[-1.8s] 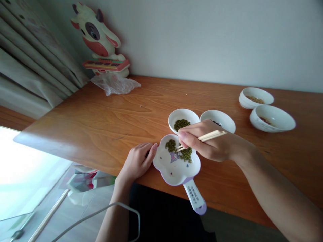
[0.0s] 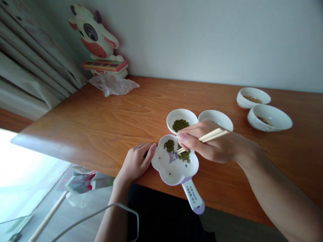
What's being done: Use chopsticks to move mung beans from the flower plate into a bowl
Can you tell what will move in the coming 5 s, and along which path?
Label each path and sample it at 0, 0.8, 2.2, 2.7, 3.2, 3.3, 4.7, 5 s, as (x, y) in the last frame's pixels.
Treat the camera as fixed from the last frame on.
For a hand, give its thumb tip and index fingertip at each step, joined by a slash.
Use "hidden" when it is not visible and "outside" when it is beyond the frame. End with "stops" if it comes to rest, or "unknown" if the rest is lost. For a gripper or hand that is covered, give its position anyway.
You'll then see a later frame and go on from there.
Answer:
pair of light wooden chopsticks: (202, 140) (202, 142) (200, 143) (244, 120) (247, 111) (244, 113) (205, 139) (203, 140)
right hand: (178, 138)/(193, 150) (179, 141)/(194, 151) (178, 139)/(195, 150) (213, 108)/(211, 131) (228, 94)/(220, 118) (230, 95)/(222, 121) (181, 137)/(198, 146) (180, 138)/(198, 146)

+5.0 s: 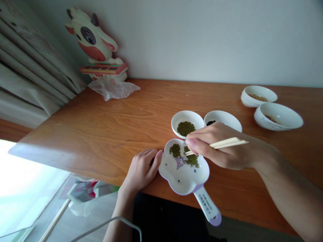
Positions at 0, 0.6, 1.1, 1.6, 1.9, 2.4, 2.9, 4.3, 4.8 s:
pair of light wooden chopsticks: (215, 146) (215, 142) (213, 143) (212, 143) (211, 142) (258, 116) (264, 137) (225, 154) (223, 155)
right hand: (189, 144)/(208, 153) (190, 140)/(206, 151) (189, 140)/(205, 151) (188, 141)/(205, 151) (188, 139)/(203, 152) (233, 101)/(225, 127) (237, 120)/(228, 141) (196, 148)/(205, 160) (195, 148)/(204, 161)

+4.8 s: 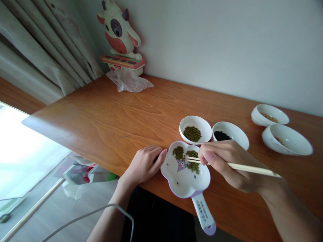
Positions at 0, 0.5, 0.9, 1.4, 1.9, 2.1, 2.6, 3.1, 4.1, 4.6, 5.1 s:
pair of light wooden chopsticks: (232, 166) (232, 166) (232, 166) (232, 162) (233, 162) (234, 163) (231, 163) (231, 163) (232, 164) (231, 163) (275, 149)
right hand: (205, 154)/(210, 168) (204, 153)/(209, 167) (204, 153)/(210, 167) (206, 149)/(208, 164) (206, 149)/(209, 164) (207, 150)/(210, 165) (205, 151)/(208, 165) (205, 151)/(209, 165) (205, 152)/(209, 165) (206, 151)/(209, 166) (255, 128)/(239, 150)

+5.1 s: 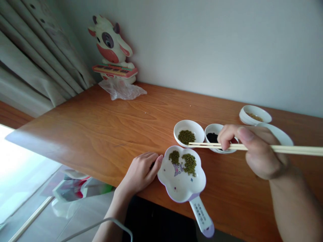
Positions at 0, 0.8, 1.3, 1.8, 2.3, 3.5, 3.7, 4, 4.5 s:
pair of light wooden chopsticks: (255, 148) (225, 141) (201, 147) (197, 142) (198, 139) (193, 139) (195, 139) (213, 128) (247, 111)
right hand: (237, 130)/(227, 150) (200, 133)/(208, 154) (181, 143)/(210, 162) (179, 137)/(205, 156) (181, 133)/(202, 157) (181, 133)/(197, 157) (181, 129)/(198, 155) (198, 115)/(203, 145) (229, 97)/(219, 126)

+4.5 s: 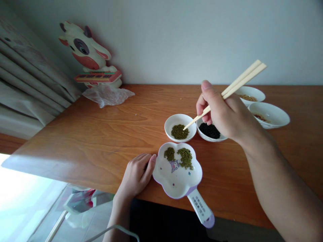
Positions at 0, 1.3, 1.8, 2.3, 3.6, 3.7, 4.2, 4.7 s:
pair of light wooden chopsticks: (225, 95) (183, 138) (183, 138) (182, 139) (184, 135) (183, 133) (191, 133) (193, 134)
right hand: (202, 83)/(201, 116) (165, 135)/(193, 149) (163, 136)/(193, 149) (162, 135)/(191, 151) (163, 130)/(191, 149) (163, 127)/(189, 147) (168, 134)/(189, 148) (169, 137)/(185, 149)

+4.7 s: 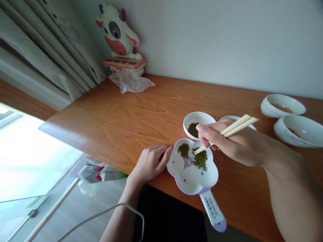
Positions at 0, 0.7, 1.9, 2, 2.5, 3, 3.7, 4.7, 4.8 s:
pair of light wooden chopsticks: (225, 134) (220, 136) (218, 139) (218, 139) (217, 140) (215, 140) (275, 113) (211, 144) (211, 144)
right hand: (197, 132)/(209, 149) (195, 133)/(209, 148) (192, 136)/(208, 150) (192, 136)/(208, 151) (192, 136)/(208, 152) (191, 135)/(206, 152) (241, 97)/(238, 124) (188, 139)/(206, 156) (187, 139)/(208, 156)

